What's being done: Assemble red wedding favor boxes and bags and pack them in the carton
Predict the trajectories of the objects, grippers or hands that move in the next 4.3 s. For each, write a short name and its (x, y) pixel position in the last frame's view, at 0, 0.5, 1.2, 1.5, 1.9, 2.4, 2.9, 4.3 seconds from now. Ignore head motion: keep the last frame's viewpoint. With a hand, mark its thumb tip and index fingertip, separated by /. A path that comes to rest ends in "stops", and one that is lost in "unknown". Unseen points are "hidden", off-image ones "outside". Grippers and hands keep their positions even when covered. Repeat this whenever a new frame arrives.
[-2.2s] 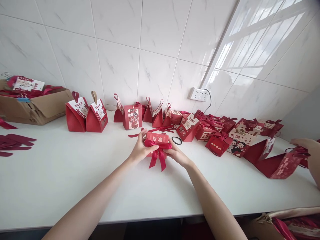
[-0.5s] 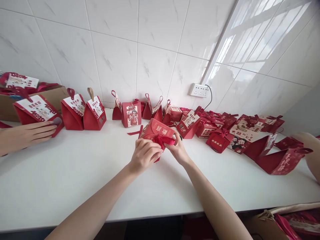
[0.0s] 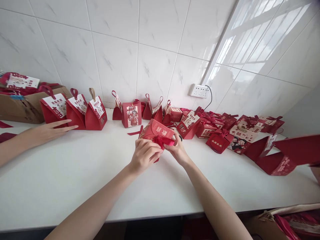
left hand: (160, 149)/(161, 152) (159, 149)/(160, 152) (159, 148)/(160, 151) (159, 148)/(160, 151) (159, 148)/(159, 151) (159, 148)/(160, 151) (159, 148)/(159, 150) (143, 130)/(149, 128)

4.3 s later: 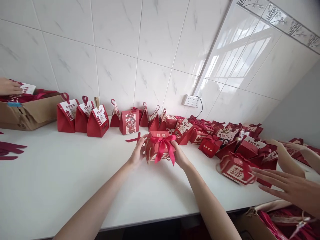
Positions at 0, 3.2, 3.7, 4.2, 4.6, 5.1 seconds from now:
red favor box with ribbon bow: (159, 146) outside outside hidden hidden hidden
left hand: (143, 137)/(148, 135) (179, 195)/(177, 187) (177, 196)/(179, 191) (175, 197)/(177, 189) (103, 143)/(103, 141) (101, 124)/(89, 121)

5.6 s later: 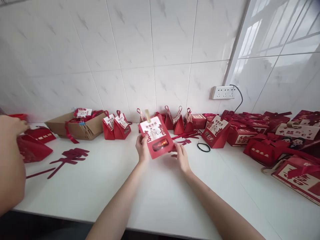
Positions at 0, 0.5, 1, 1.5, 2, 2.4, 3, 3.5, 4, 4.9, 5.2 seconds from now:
red window favor bag with gold handle: (157, 137) (170, 153) (174, 155) (183, 162) stops
left hand: (145, 136)/(145, 134) (164, 145)/(164, 144) (171, 151)/(171, 146) (180, 157)/(179, 146) (184, 150)/(180, 148) (184, 150)/(182, 146) (184, 151)/(182, 150) (184, 150)/(182, 151) (184, 149)/(181, 153) stops
right hand: (177, 144)/(172, 146) (180, 150)/(183, 141) (182, 152)/(183, 143) (187, 147)/(187, 144) (187, 148)/(188, 144) (189, 149)/(186, 146) (188, 149)/(184, 145) (186, 145)/(186, 137) (187, 143)/(186, 145) (187, 147)/(187, 145) (189, 146)/(186, 146)

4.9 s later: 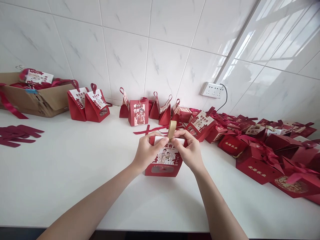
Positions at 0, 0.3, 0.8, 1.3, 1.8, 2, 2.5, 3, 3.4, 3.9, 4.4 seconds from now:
red window favor bag with gold handle: (165, 156) (164, 156) (164, 156) (164, 156) (165, 157) (166, 157) (165, 157) (164, 156) (168, 141) (166, 139) (167, 142)
left hand: (168, 139)/(166, 143) (168, 139)/(165, 143) (168, 139)/(166, 142) (168, 140)/(166, 142) (168, 139)/(165, 143) (168, 139)/(165, 143) (168, 139)/(164, 143) (165, 143)/(163, 141) (151, 132)/(156, 133) (159, 144)/(154, 128) (161, 146)/(156, 134)
right hand: (172, 139)/(173, 137) (174, 138)/(172, 138) (174, 136)/(171, 139) (176, 135)/(173, 138) (193, 130)/(191, 132) (189, 135)/(186, 137) (175, 140)/(172, 136) (172, 142)/(171, 133) (181, 132)/(177, 134) (171, 138)/(168, 141) (173, 134)/(166, 136)

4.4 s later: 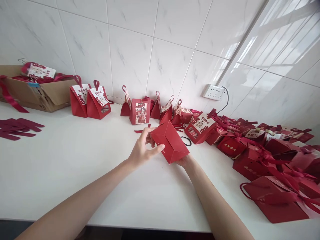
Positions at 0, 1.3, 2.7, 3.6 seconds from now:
red window favor bag with gold handle: (169, 141) (170, 155) (159, 166) (165, 167)
left hand: (163, 145)/(158, 133) (168, 154)/(162, 157) (166, 145)/(164, 150) (157, 138)/(153, 144)
right hand: (175, 134)/(168, 136) (175, 137)/(170, 140) (171, 146)/(167, 148) (177, 150)/(171, 146)

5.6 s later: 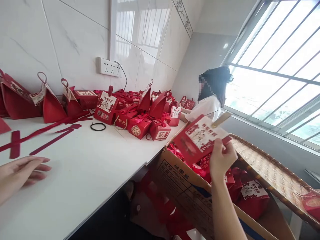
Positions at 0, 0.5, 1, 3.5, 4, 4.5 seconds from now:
red window favor bag with gold handle: (201, 139) (200, 132) hidden (202, 133) (194, 143) (189, 146)
right hand: (216, 138)/(215, 145) (203, 122)/(208, 127) unknown

